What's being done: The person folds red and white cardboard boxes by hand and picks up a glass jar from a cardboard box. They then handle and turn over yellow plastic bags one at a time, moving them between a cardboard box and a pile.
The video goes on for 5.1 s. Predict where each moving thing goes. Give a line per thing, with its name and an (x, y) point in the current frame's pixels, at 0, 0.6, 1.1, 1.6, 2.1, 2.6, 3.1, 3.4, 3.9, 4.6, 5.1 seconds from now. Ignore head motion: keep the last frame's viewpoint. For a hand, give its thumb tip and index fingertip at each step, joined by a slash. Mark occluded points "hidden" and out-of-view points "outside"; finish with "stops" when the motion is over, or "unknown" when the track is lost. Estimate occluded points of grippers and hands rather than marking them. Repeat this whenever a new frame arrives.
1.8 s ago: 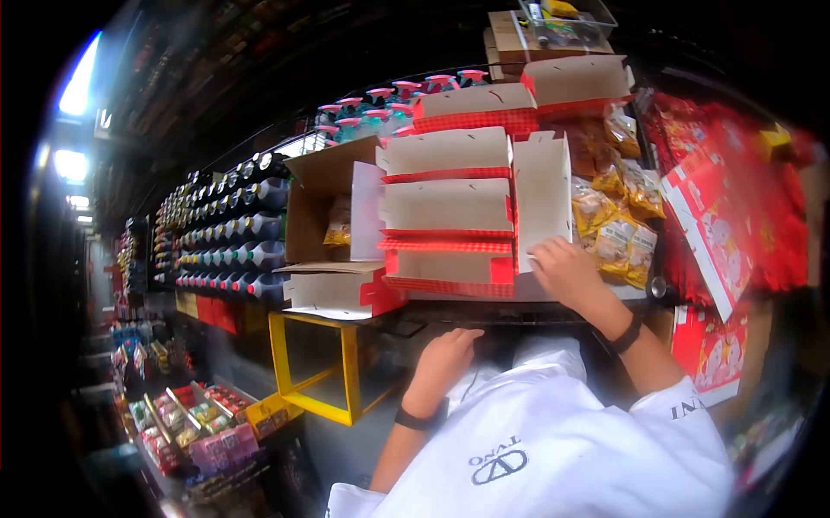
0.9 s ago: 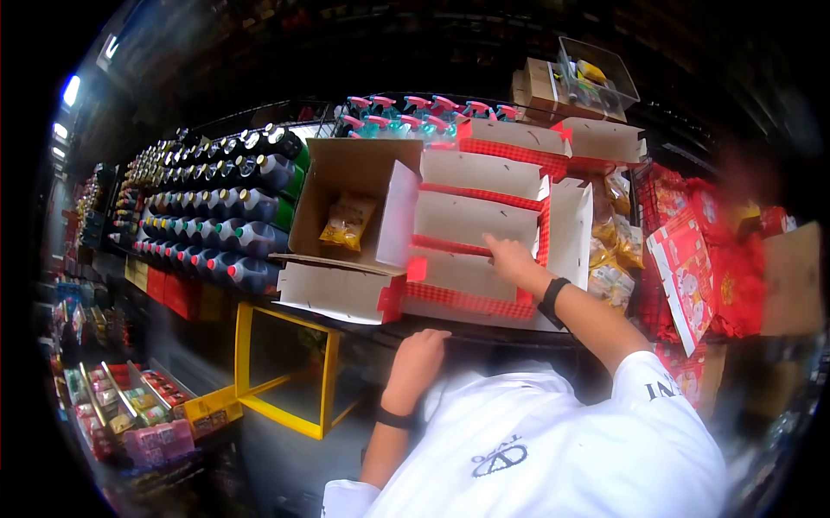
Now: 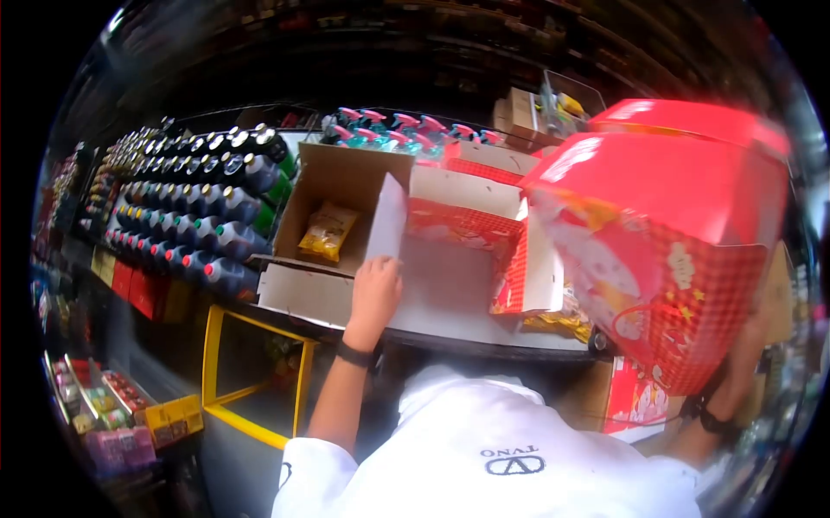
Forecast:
red and white gift box: (642, 265) (672, 403) (656, 384) (649, 376) (650, 380) (642, 399) (717, 344) (721, 301) (711, 309) (718, 295) (718, 295)
red and white gift box: (694, 136) (742, 400) (720, 381) (708, 379) (699, 389) (689, 395) (753, 369) (749, 325) (736, 317) (734, 302) (734, 302)
red and white gift box: (464, 207) (465, 200) (478, 196) (494, 204) (487, 243) (481, 238) (599, 229) (655, 243) (670, 272) (668, 279) (668, 279)
red and white gift box: (534, 269) (534, 269) (534, 269) (534, 269) (531, 268) (538, 262) (649, 250) (684, 259) (691, 289) (703, 286) (703, 286)
left hand: (397, 278)/(400, 265) (478, 212)/(479, 212) (505, 211)/(499, 210) (532, 179)/(519, 176) (546, 257)/(521, 262) (528, 266)/(511, 261) (657, 239)/(645, 241) (700, 256)/(693, 257) (707, 298)/(695, 292) (559, 312)/(563, 299) (390, 232)/(375, 229)
right hand: (740, 296)/(736, 288) (701, 449)/(703, 449) (690, 416)/(688, 417) (682, 409)/(679, 412) (674, 411)/(671, 417) (666, 420)/(665, 428) (739, 370)/(740, 370) (740, 321)/(741, 321) (728, 317)/(732, 314) (670, 348)/(671, 342) (622, 347)/(622, 341)

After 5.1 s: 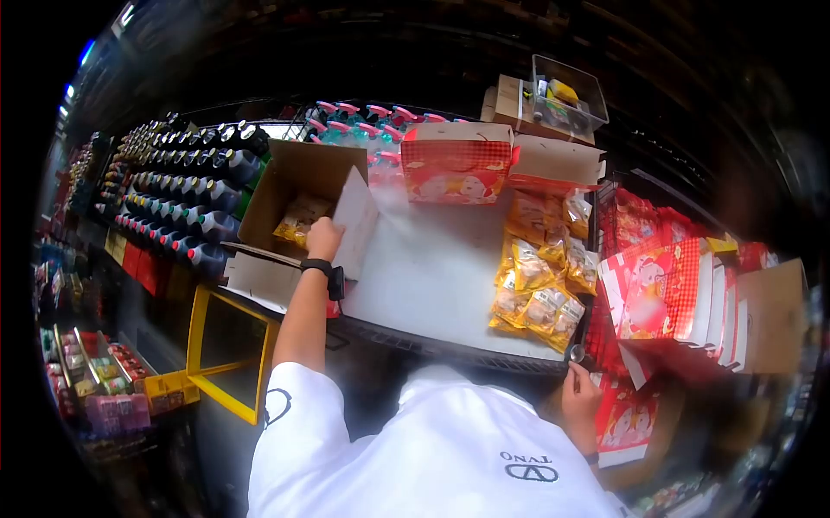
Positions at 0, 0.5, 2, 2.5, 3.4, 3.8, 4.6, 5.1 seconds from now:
open brown cardboard box: (309, 207) (410, 221) (439, 238) (440, 249) (454, 243) (457, 237) (465, 246) (459, 246)
left hand: (337, 225)/(325, 221) (466, 251)/(461, 255) (471, 308)/(477, 287) (390, 284)/(385, 250) (384, 275)/(380, 242) (381, 289)/(376, 249) (384, 299)/(374, 266) (383, 295)/(385, 272)
right hand: (572, 371)/(573, 364) (590, 377)/(592, 370) (499, 308)/(513, 287) (509, 297)/(512, 290) (533, 307)/(534, 299) (532, 311)/(536, 294) (534, 309)/(547, 284) (531, 306)/(536, 286)

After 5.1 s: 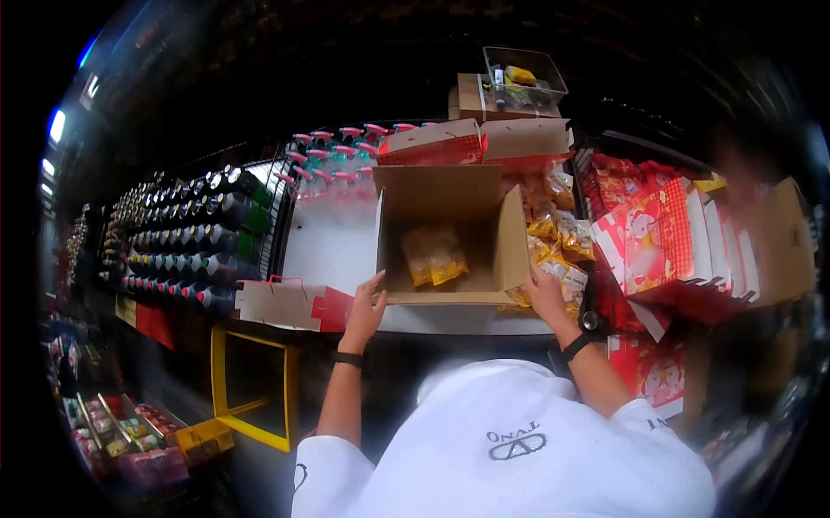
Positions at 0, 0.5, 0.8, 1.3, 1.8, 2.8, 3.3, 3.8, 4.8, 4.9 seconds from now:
red and white gift box: (655, 240) (655, 240) (655, 240) (660, 240) (679, 262) (379, 133) (278, 255) (299, 266) (298, 263) (297, 253)
red and white gift box: (704, 243) (704, 243) (704, 243) (707, 247) (733, 239) (448, 13) (265, 189) (300, 219) (307, 217) (307, 210)
left hand: (384, 294)/(382, 272) (408, 289)/(404, 276) (491, 306)/(493, 288) (550, 318)/(557, 299) (592, 319)/(602, 302) (431, 335)/(432, 323) (325, 337)/(315, 324) (296, 335)/(276, 341) (292, 320)/(287, 320) (295, 319)/(287, 312)
right hand: (526, 276)/(527, 256) (596, 275)/(593, 273) (713, 263)/(721, 258) (702, 259)/(705, 259) (743, 276)/(743, 278) (483, 54)/(486, 45) (281, 216)/(285, 216) (306, 250)/(309, 245) (321, 264)/(335, 252) (322, 255)/(335, 243)

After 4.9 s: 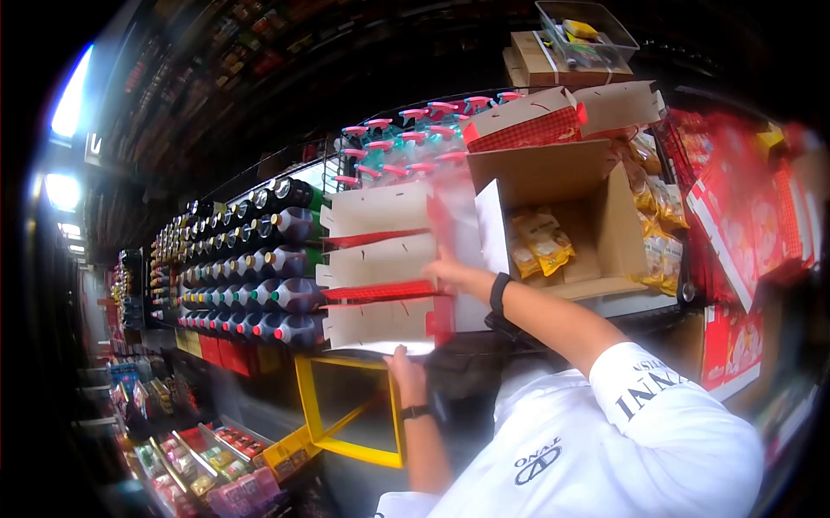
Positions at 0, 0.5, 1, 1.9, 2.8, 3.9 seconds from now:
red and white gift box: (794, 211) (794, 211) (794, 211) (794, 211) (784, 217) (486, 170)
red and white gift box: (385, 265) (369, 244) stops
red and white gift box: (385, 214) (368, 192) stops
red and white gift box: (385, 322) (377, 300) (377, 311) (378, 300) stops
left hand: (404, 346)/(389, 337) (389, 319)/(377, 310) (393, 334)/(377, 339) (434, 330)/(410, 317) (514, 358)/(494, 350) (464, 354)/(453, 343)
right hand: (423, 270)/(433, 251) (410, 249)/(416, 222) (546, 298)/(540, 288) (750, 295)/(751, 288) (804, 233)/(805, 232) (631, 163)/(616, 158)

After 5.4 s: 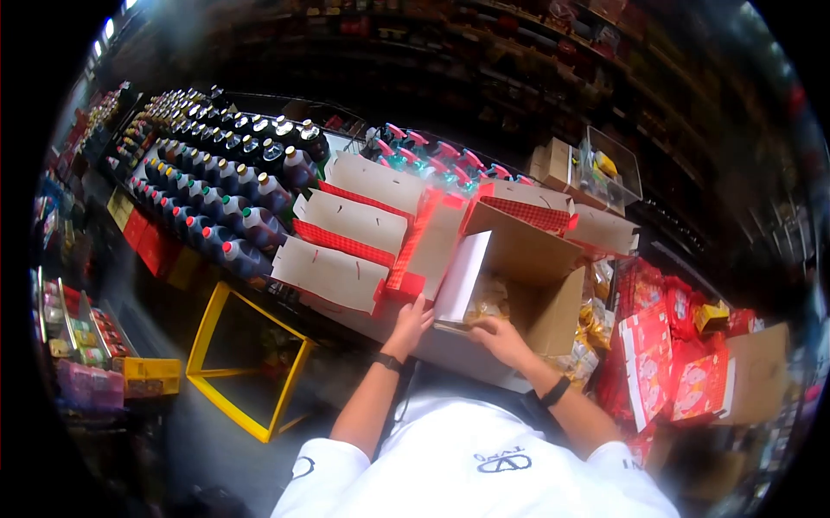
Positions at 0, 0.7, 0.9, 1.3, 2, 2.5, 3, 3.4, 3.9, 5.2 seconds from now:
red and white gift box: (335, 276) (335, 276) (331, 272) (335, 258) (332, 269) (338, 260) (336, 266) (333, 267) (339, 264) (331, 256)
left hand: (421, 295)/(422, 300) (381, 313)/(367, 315) (357, 298)/(349, 298) (364, 280)/(349, 271) (299, 272)/(287, 272) (303, 255)/(284, 243) (317, 292)/(332, 289) (329, 289)/(343, 292) (320, 279)/(343, 276) (398, 299)/(399, 293)
right hand: (475, 332)/(471, 327) (527, 367)/(522, 363) (524, 367)/(520, 363) (524, 369)/(520, 365) (524, 371)/(519, 368) (527, 378)/(523, 374) (530, 379)/(526, 375) (530, 386)/(526, 383) (528, 384)/(525, 382) (537, 397)/(533, 394)

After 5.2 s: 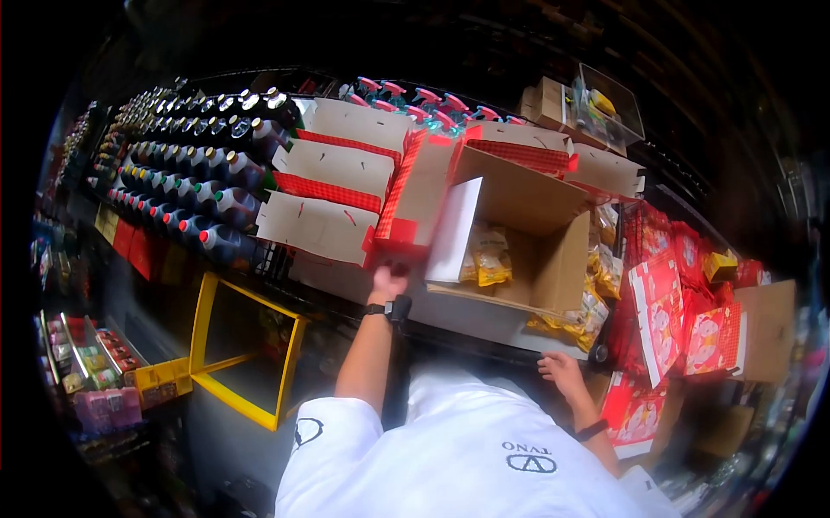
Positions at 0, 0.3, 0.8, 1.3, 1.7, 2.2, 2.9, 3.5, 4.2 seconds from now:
red and white gift box: (716, 341) (716, 341) (716, 341) (719, 341) (711, 337) (735, 310) (635, 275) (421, 292) (327, 282)
left hand: (389, 261)/(390, 254) (398, 254)/(403, 247) (426, 307)/(423, 296) (557, 354)/(567, 344) (578, 376)/(583, 367) (560, 383)/(564, 375) (505, 377)/(504, 340) (373, 344)/(381, 343) (343, 338)/(339, 320)
right hand: (547, 359)/(543, 355) (560, 362)/(555, 357) (653, 360)/(651, 356) (736, 361)/(747, 358) (726, 354)/(730, 354) (753, 350)/(758, 347) (740, 376)/(744, 372) (489, 409)/(485, 409) (374, 378)/(357, 375)

